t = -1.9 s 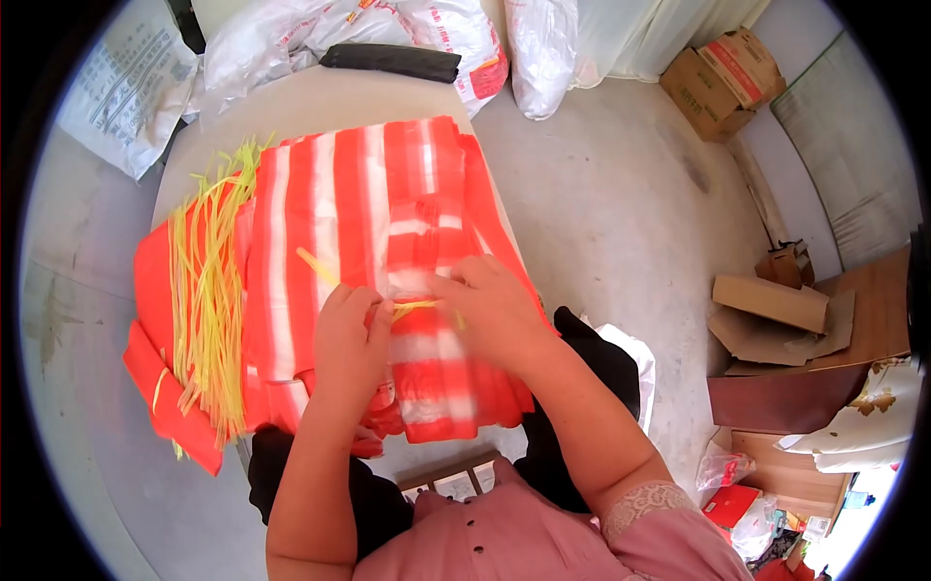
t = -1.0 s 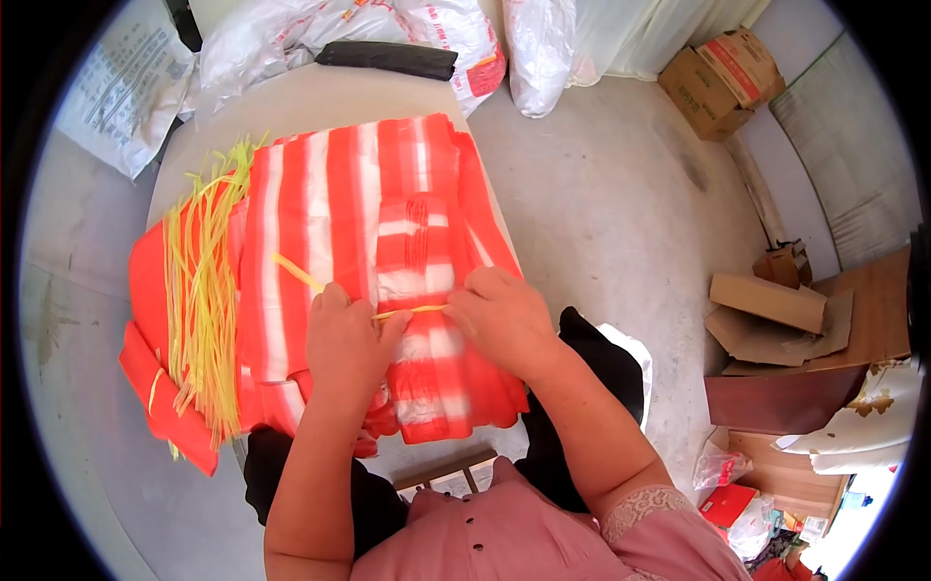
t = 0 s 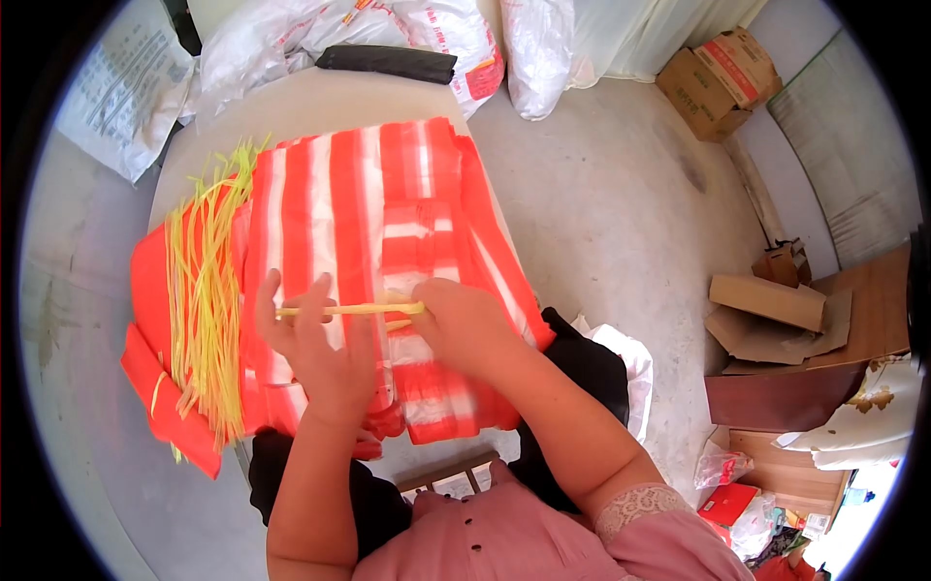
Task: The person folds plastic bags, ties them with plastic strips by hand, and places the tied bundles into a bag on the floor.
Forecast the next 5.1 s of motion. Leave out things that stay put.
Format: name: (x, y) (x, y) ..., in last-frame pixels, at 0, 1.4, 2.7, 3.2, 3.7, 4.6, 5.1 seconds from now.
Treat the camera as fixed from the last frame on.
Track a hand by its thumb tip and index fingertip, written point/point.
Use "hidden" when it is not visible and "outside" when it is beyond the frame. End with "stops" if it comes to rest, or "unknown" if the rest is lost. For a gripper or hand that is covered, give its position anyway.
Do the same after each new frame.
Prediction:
folded bundle of red and white striped plastic bags: (425, 321) (425, 320) (424, 322) (426, 320) (400, 326) (423, 325) (432, 309)
yellow plastic tie strip: (400, 308) (421, 275) (424, 312) (422, 315) (396, 319) (411, 320) (429, 298)
left hand: (362, 311)/(328, 277) (409, 311)/(404, 311) (385, 306)/(383, 307) (392, 332)/(385, 316) (376, 326)/(397, 311) (427, 342)/(408, 308) (434, 360)/(423, 321)
right hand: (416, 312)/(424, 311) (424, 306)/(404, 287) (456, 329)/(451, 299) (463, 310)/(465, 283) (449, 302)/(443, 260) (437, 309)/(444, 248) (447, 306)/(461, 240)

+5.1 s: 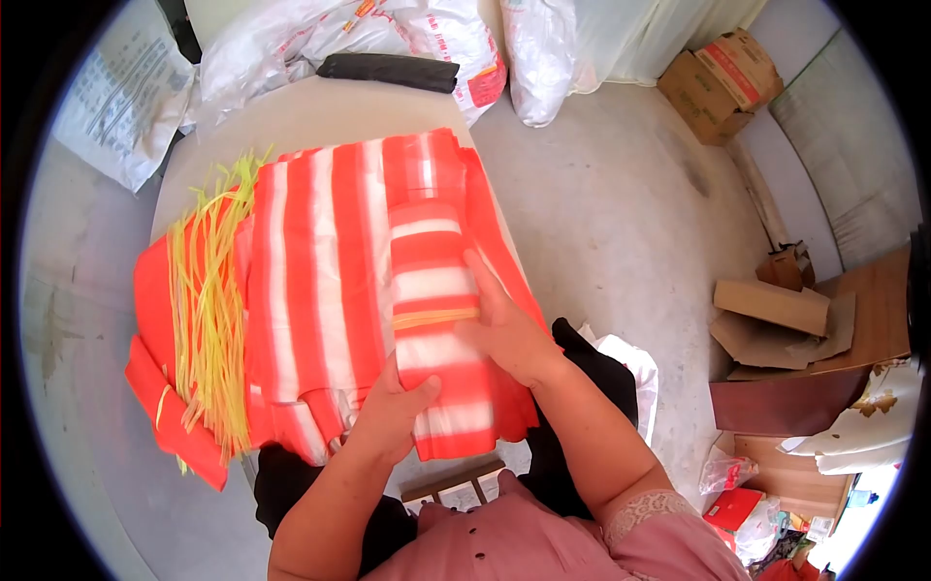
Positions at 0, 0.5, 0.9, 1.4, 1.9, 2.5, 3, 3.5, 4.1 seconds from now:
folded bundle of red and white striped plastic bags: (438, 327) (448, 323) (467, 341) (615, 390) (633, 446) (601, 422) (614, 416) (598, 412) (610, 416)
yellow plastic tie strip: (435, 317) (445, 313) (460, 329) (610, 383) (631, 448) (601, 422) hidden hidden (612, 420)
left hand: (441, 379)/(429, 339) (454, 388)/(436, 345) (474, 416)/(456, 371) (595, 511)/(588, 469) (575, 481)/(581, 477) (569, 483)/(577, 481) (568, 486)/(578, 484) (551, 494)/(561, 491) (563, 491)/(573, 490)
right hand: (453, 325)/(467, 257) (478, 324)/(473, 264) (487, 331)/(489, 274) (632, 416)/(623, 353) (637, 465)/(639, 433) (605, 436)/(613, 411) (601, 422)/(604, 396) (596, 392)/(602, 371) (605, 449)/(608, 428)

